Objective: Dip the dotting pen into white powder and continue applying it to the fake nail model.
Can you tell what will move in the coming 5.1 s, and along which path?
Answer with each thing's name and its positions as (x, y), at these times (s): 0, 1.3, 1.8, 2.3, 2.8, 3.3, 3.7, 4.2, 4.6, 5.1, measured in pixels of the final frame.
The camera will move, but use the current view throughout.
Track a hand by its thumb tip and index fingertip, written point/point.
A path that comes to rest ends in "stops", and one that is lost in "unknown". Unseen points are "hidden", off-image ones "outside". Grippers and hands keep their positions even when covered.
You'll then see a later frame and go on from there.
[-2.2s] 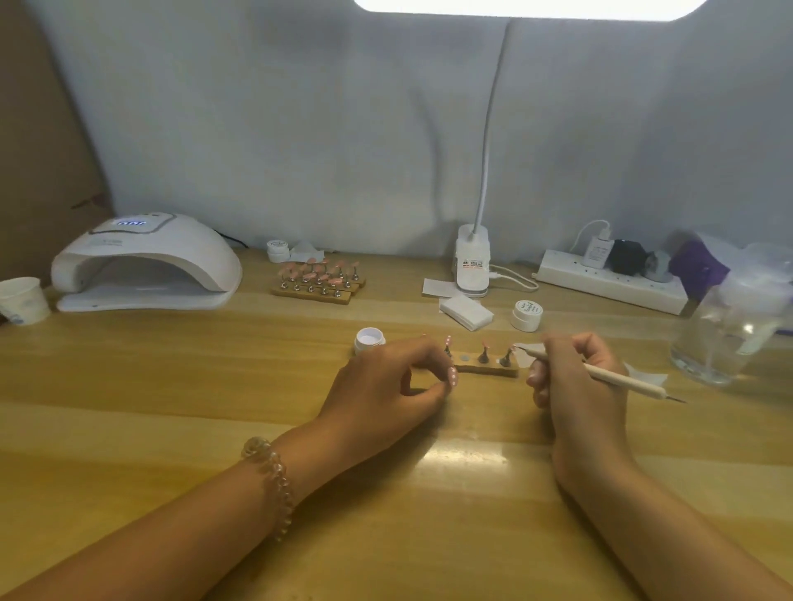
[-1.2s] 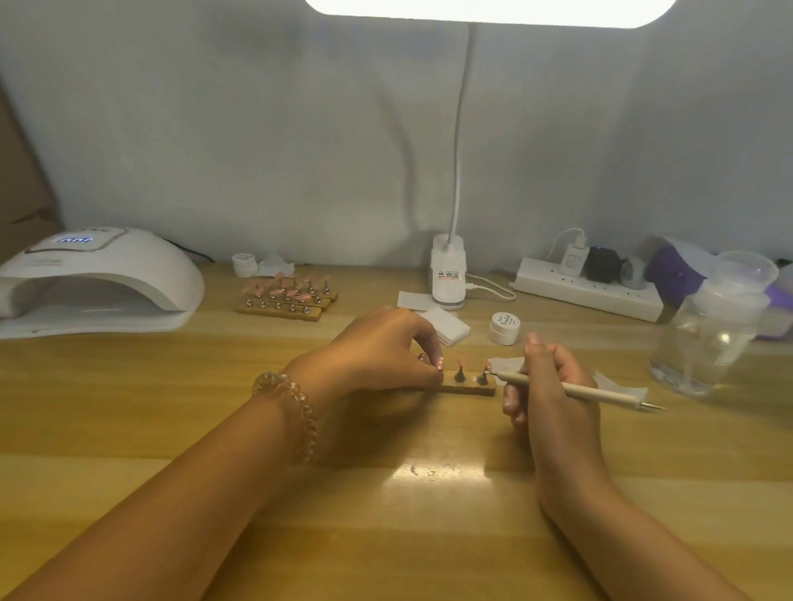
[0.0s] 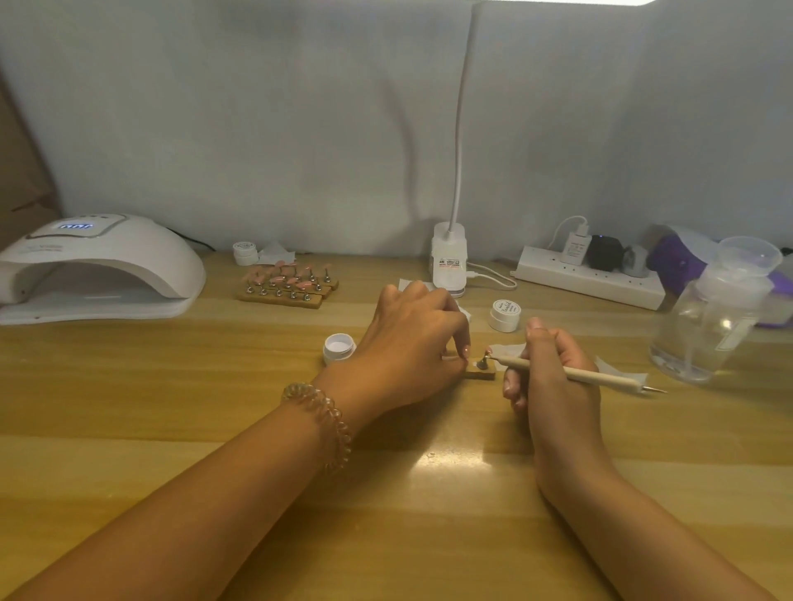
cream dotting pen: (574, 374) (553, 380) (543, 370) (490, 411) (481, 410) (489, 407) (526, 390) (526, 386) (531, 385) (524, 392)
small open jar of white powder: (338, 348) (338, 348) (339, 351) (389, 409) (392, 412) (393, 413) (362, 373) (336, 360) stops
pink fake nail on metal stand: (465, 354) (438, 409) (436, 417) (436, 417) (436, 417) (436, 417) (436, 417) (436, 417) (436, 417) (433, 406)
left hand: (473, 350)/(472, 348) (442, 422)/(442, 407) (363, 376)/(341, 336) (405, 439)/(384, 391) (407, 443)/(390, 393) (406, 443)/(387, 391) (379, 387)/(357, 363) (353, 371)/(337, 346) (428, 419)/(419, 398) (435, 416)/(432, 411)
right hand: (537, 317)/(523, 355) (494, 322)/(479, 362) (501, 330)/(485, 347) (437, 388)/(461, 411) (425, 378)/(450, 409) (435, 369)/(459, 403) (477, 348)/(484, 375) (475, 345)/(469, 362) (482, 340)/(473, 360) (460, 372)/(479, 386)

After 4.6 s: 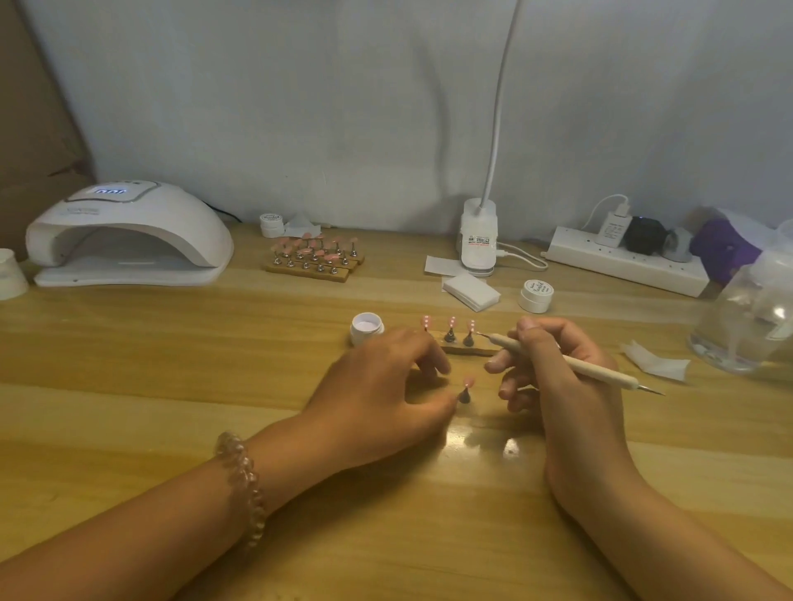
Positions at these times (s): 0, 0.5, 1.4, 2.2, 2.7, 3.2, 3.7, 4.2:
left hand: (458, 394)/(449, 372) (465, 391)/(462, 386) stops
right hand: (519, 316)/(508, 336) (493, 348)/(514, 363) (490, 358)/(516, 376) (489, 359)/(512, 375) (491, 360)/(514, 377) (490, 355)/(515, 376) (493, 355)/(518, 376) (494, 355)/(525, 379)

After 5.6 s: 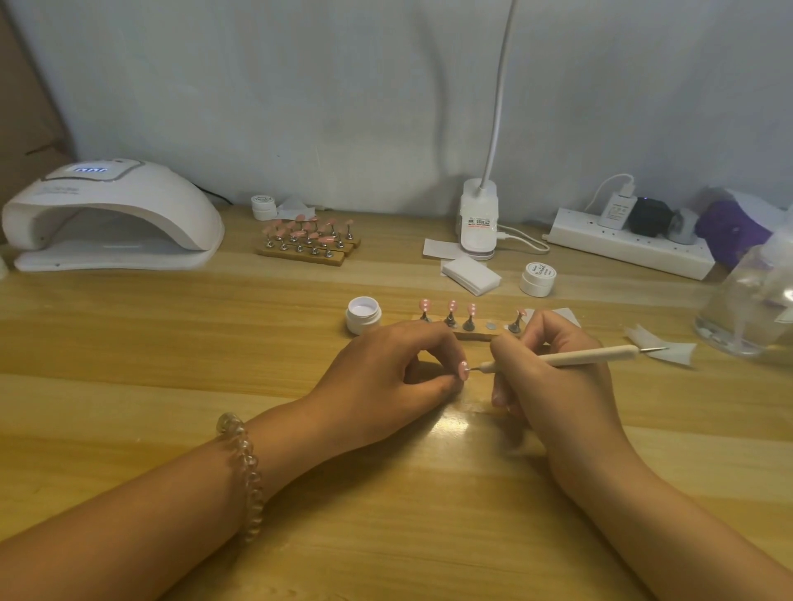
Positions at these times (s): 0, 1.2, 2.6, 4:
cream dotting pen: (569, 358) (570, 359) (569, 358) (544, 375)
small open jar of white powder: (363, 313) (363, 313) (363, 313) (395, 360)
left hand: (456, 382)/(465, 379) (456, 382)/(462, 378) (459, 382)/(463, 376) (415, 384)/(393, 342)
right hand: (491, 345)/(518, 364) (498, 348)/(517, 366) (496, 339)/(520, 365) (473, 333)/(492, 355)

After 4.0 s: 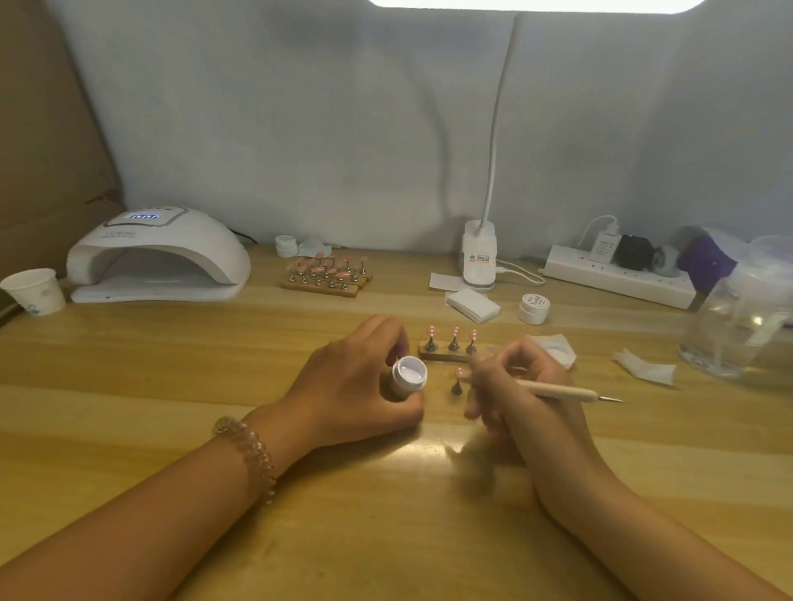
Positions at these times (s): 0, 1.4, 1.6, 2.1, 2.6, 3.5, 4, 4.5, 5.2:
cream dotting pen: (535, 389) (552, 386) (560, 373) (555, 378) stops
small open jar of white powder: (406, 377) (393, 351) (372, 344) stops
left hand: (424, 400)/(405, 363) (414, 370)/(392, 345) (390, 355)/(370, 338) (460, 387)/(455, 370) (462, 393)/(461, 391) stops
right hand: (473, 354)/(490, 373) (492, 336)/(504, 363) (505, 322)/(507, 346) (491, 356)/(514, 371) (487, 369)/(507, 378) (485, 372)/(504, 379) (486, 370)/(504, 378) (487, 371)/(506, 380) (489, 371)/(511, 382)

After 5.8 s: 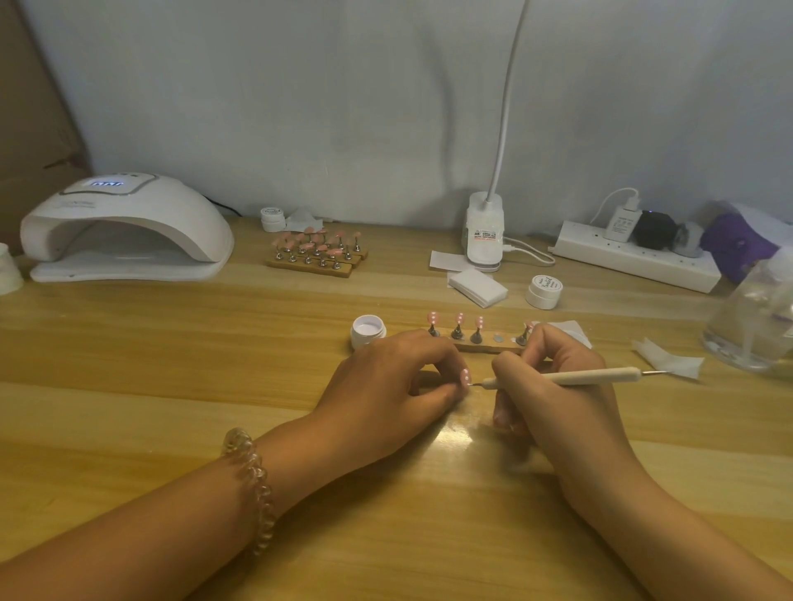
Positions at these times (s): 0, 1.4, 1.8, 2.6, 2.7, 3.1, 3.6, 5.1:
cream dotting pen: (570, 378) (572, 377) (597, 375) (531, 369) (527, 372) (582, 348) (576, 351) (553, 350)
pink fake nail on metal stand: (477, 331) (477, 331) (477, 331) (477, 331) (477, 331) (477, 331) (477, 331) (485, 346)
pink fake nail on metal stand: (465, 379) (465, 379) (465, 381) (471, 354) (469, 357) (538, 329) (532, 333) (508, 344)
narrow wooden nail stand base: (477, 344) (477, 344) (477, 344) (477, 344) (477, 344) (477, 344) (477, 345) (485, 359)
left hand: (464, 390)/(466, 388) (464, 390)/(465, 389) (464, 390)/(464, 389) (463, 363)/(480, 352) (462, 365)/(471, 356) (439, 363)/(425, 350) (442, 351)/(435, 303) (435, 358)/(441, 348)
right hand: (494, 369)/(519, 381) (497, 367)/(520, 377) (521, 334)/(545, 357) (463, 370)/(490, 317) (461, 371)/(489, 318) (518, 340)/(563, 298) (514, 346)/(559, 305) (525, 357)/(545, 316)

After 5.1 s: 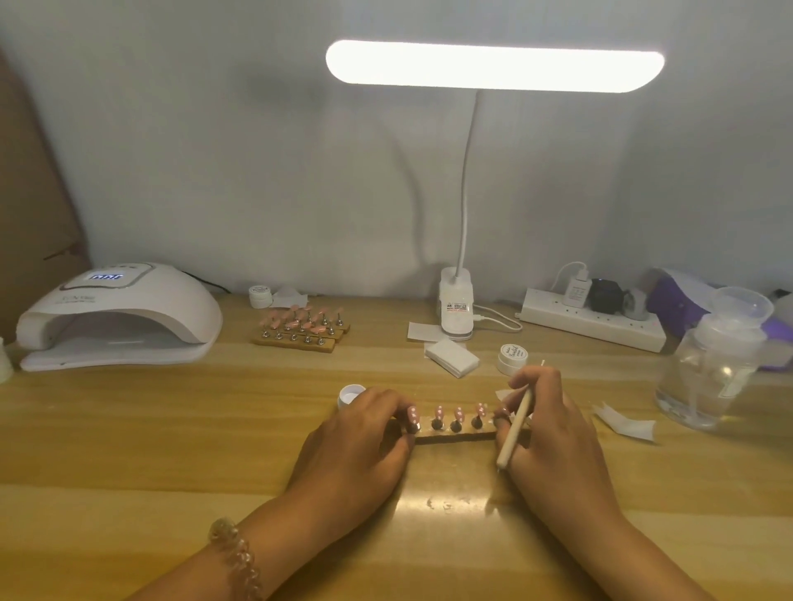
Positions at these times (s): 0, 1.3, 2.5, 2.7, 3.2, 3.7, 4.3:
cream dotting pen: (518, 421) (569, 423) (503, 459) (504, 460) (559, 436) (554, 442) (540, 448)
small open jar of white powder: (351, 397) (374, 420) (416, 460) (415, 461) (345, 408) stops
pink fake nail on metal stand: (457, 420) (452, 404) stops
pink fake nail on metal stand: (478, 418) (470, 401) stops
pink fake nail on metal stand: (501, 415) (453, 456) (453, 456) (453, 456) (453, 456) (453, 456) (445, 455)
narrow wooden nail stand base: (458, 432) (451, 417) stops
left hand: (413, 433)/(418, 424) (394, 433)/(374, 412) (433, 490)/(416, 440) (433, 488)/(416, 439) (367, 413)/(346, 397) (450, 467)/(440, 442) (449, 459)/(444, 458)
right hand: (496, 428)/(507, 392) (534, 372)/(504, 387) (448, 430)/(473, 453) (449, 427)/(474, 450) (505, 395)/(506, 404) (486, 397)/(503, 420) (470, 436)/(491, 447)

